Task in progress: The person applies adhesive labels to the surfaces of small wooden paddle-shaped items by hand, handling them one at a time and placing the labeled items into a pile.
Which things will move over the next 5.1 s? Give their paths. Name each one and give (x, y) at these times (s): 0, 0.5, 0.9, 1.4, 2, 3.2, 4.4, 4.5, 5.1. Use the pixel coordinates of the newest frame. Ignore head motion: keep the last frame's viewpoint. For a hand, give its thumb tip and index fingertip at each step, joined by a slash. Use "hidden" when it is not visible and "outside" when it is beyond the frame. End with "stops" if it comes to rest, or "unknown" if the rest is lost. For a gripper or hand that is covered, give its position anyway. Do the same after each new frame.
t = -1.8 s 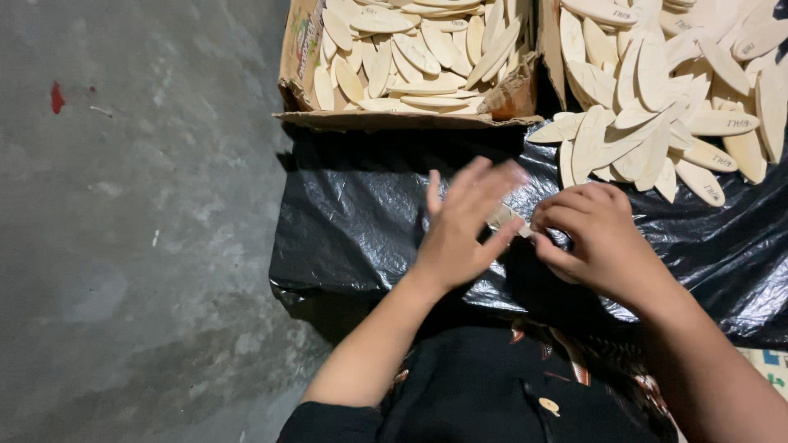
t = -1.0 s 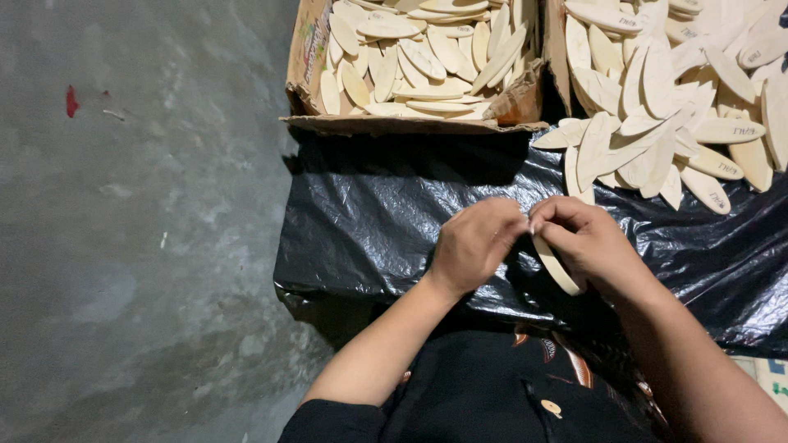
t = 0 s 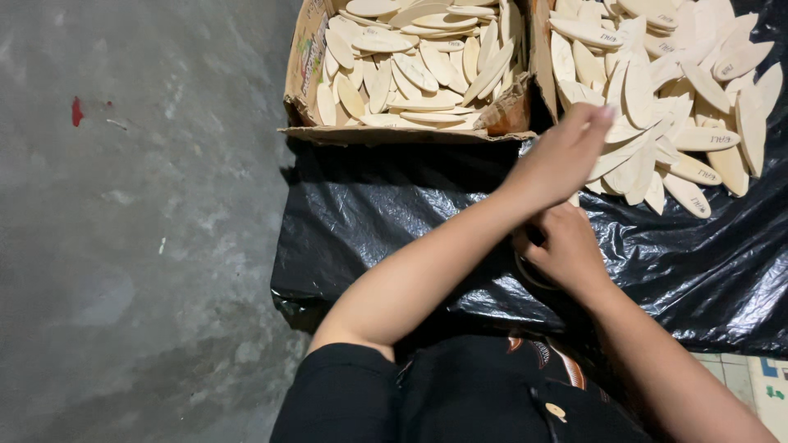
roll of cream adhesive tape: (536, 267) (536, 268) (535, 269) (535, 269) (535, 269) (549, 256) (546, 297) (550, 292) (548, 289)
small wooden paddle-shaped piece: hidden hidden hidden hidden (478, 87) (493, 152) (508, 257) (503, 255) (497, 252)
left hand: (615, 111)/(613, 120) (609, 36)/outside (444, 100)/(469, 63) (468, 106)/(455, 99) (475, 81)/(467, 87) (486, 167)/(473, 155) (546, 259)/(545, 245) (542, 250)/(542, 244) (528, 254)/(523, 243)
right hand: (518, 239)/(529, 232) (516, 237)/(523, 239) (516, 236)/(521, 240) (515, 236)/(520, 238) (517, 236)/(522, 238) (539, 220)/(535, 215) (557, 233)/(552, 183) (558, 227)/(548, 184) (550, 218)/(528, 195)

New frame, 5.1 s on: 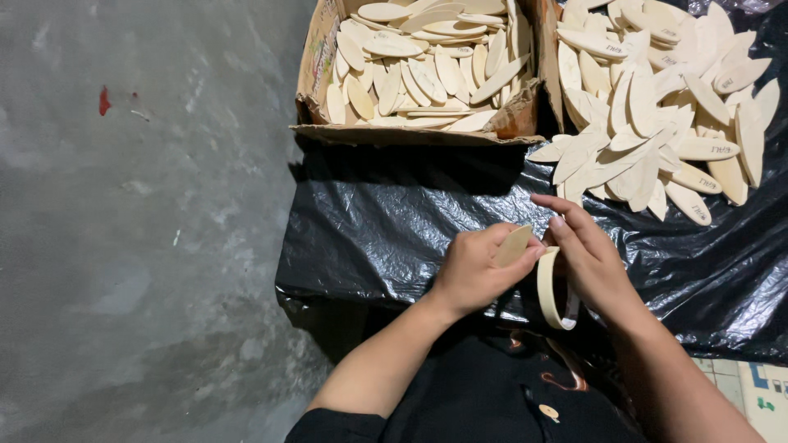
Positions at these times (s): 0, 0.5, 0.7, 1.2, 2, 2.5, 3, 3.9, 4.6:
roll of cream adhesive tape: (558, 288) (561, 279) (544, 277) (565, 300) (566, 301) (580, 301) (547, 327) (565, 309) (567, 320)
small wooden paddle-shaped piece: (508, 250) (502, 243) (511, 243) (506, 225) (511, 231) (508, 215) (510, 222) (534, 245) (541, 251)
left hand: (539, 252)/(535, 241) (534, 246)/(532, 240) (538, 251)/(541, 245) (507, 233)/(521, 215) (500, 249)/(500, 220) (501, 227)/(494, 222) (513, 223)/(509, 180) (530, 258)/(554, 231) (538, 270)/(556, 234)
right hand: (559, 219)/(538, 197) (554, 228)/(540, 224) (559, 243)/(536, 229) (544, 247)/(544, 250) (545, 237)/(544, 243) (572, 230)/(565, 235) (551, 242)/(549, 254) (544, 244)/(547, 255) (547, 248)/(553, 261)

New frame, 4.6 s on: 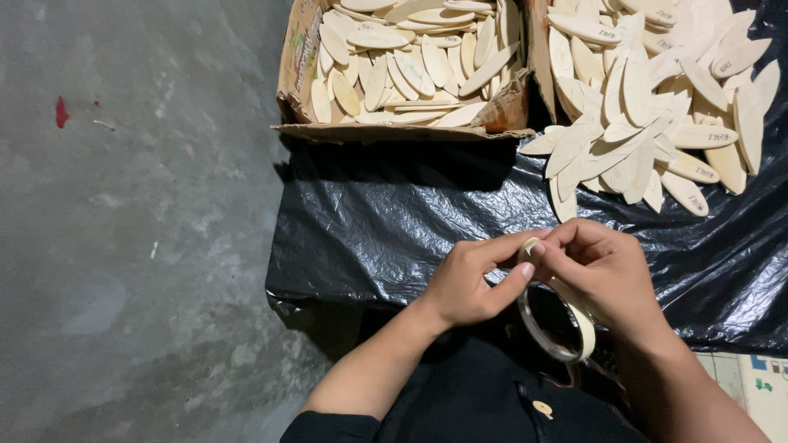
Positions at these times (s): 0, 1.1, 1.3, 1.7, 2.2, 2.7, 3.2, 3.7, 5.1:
roll of cream adhesive tape: (557, 319) (560, 325) (562, 331) (565, 327) (565, 328) (562, 316) (558, 295) (535, 292) (563, 320)
small wooden paddle-shaped piece: (528, 250) (522, 259) (525, 261) (532, 254) (525, 254) (523, 249) (514, 239) (502, 227) (514, 244)
left hand: (526, 270)/(543, 232) (524, 247)/(547, 251) (522, 246)/(545, 247) (528, 254)/(530, 243) (519, 249)/(518, 244) (534, 260)/(528, 239) (513, 228)/(510, 222) (488, 209)/(487, 204) (519, 225)/(517, 218)
right hand: (536, 246)/(543, 259) (532, 260)/(542, 272) (529, 263)/(540, 274) (536, 253)/(542, 265) (534, 260)/(536, 277) (528, 252)/(530, 263) (517, 263)/(523, 242) (537, 254)/(522, 236) (516, 257)/(514, 283)

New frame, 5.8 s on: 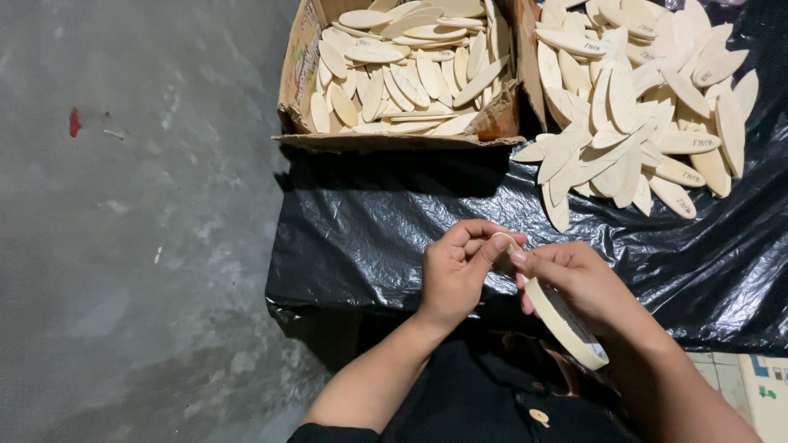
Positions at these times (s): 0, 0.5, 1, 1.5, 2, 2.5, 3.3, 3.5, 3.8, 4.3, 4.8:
roll of cream adhesive tape: (565, 322) (564, 324) (536, 325) (540, 329) (526, 309) (528, 282) (539, 301) (533, 308) (535, 317) (538, 310) (555, 329)
small wooden paddle-shaped piece: (507, 250) (506, 251) (505, 252) (502, 255) (496, 249) (493, 233) (491, 236) (490, 240) (494, 247) (494, 250) (492, 259)
left hand: (506, 237)/(507, 229) (503, 237)/(501, 230) (507, 242)/(505, 229) (506, 250)/(500, 236) (501, 240)/(482, 220) (516, 230)/(513, 232) (500, 236)/(501, 229) (500, 240)/(503, 233) (501, 249)/(506, 242) (516, 255)/(517, 243) (509, 263)/(515, 250)
right hand: (515, 262)/(515, 289) (513, 264)/(513, 290) (510, 261)/(507, 280) (517, 267)/(514, 301) (517, 261)/(521, 267) (517, 254)/(516, 223) (531, 268)/(530, 265) (537, 277)/(555, 243) (541, 281)/(526, 260) (546, 276)/(536, 238) (555, 293)/(543, 245)

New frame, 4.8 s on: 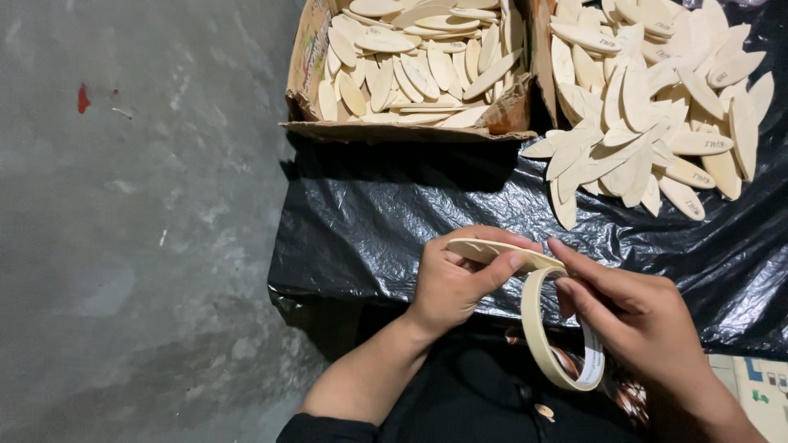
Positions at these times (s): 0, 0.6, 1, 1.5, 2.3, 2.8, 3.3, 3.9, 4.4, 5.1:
roll of cream adhesive tape: (563, 327) (556, 303) (565, 323) (559, 317) (568, 325) (568, 323) (591, 336) (576, 280) (581, 270) (579, 273)
small wooden paddle-shaped piece: (502, 255) (498, 238) (496, 248) (495, 254) (482, 250) (479, 254) (486, 257) (487, 248) (493, 242) (493, 245)
left hand: (520, 259)/(526, 246) (526, 246)/(532, 237) (519, 251)/(523, 248) (530, 261)/(536, 245) (516, 243)/(515, 251) (521, 257)/(521, 249) (527, 266)/(526, 260) (530, 254)/(528, 247) (526, 245)/(530, 242) (527, 251)/(530, 250)
right hand: (564, 291)/(553, 243) (560, 273)/(545, 231) (572, 288)/(554, 247) (572, 278)/(553, 254) (568, 288)/(543, 263) (569, 287)/(545, 254) (577, 291)/(551, 269) (585, 268)/(536, 242) (557, 273)/(551, 260) (553, 270)/(556, 272)

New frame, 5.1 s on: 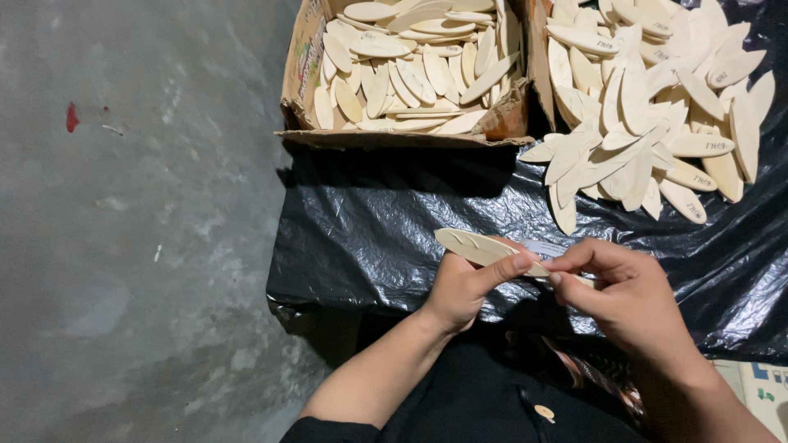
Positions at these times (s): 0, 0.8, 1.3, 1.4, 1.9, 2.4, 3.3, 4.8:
roll of cream adhesive tape: (579, 281) (581, 275) (577, 261) (576, 258) (572, 245) (567, 263) hidden (536, 235)
small wooden paddle-shaped piece: (491, 253) (494, 247) (484, 233) (483, 226) (501, 225) (523, 253) (517, 233) (492, 239)
left hand: (525, 260)/(529, 258) (526, 253)/(529, 248) (513, 234)/(513, 232) (507, 225)/(515, 228) (520, 237)/(513, 211) (525, 254)/(524, 262) (522, 224)/(536, 200) (520, 235)/(517, 236)
right hand: (553, 277)/(555, 279) (557, 269)/(551, 265) (538, 245)/(528, 240) (531, 246)/(521, 233) (547, 238)/(535, 232) (536, 259)/(525, 247) (506, 266)/(504, 265) (535, 266)/(538, 203)

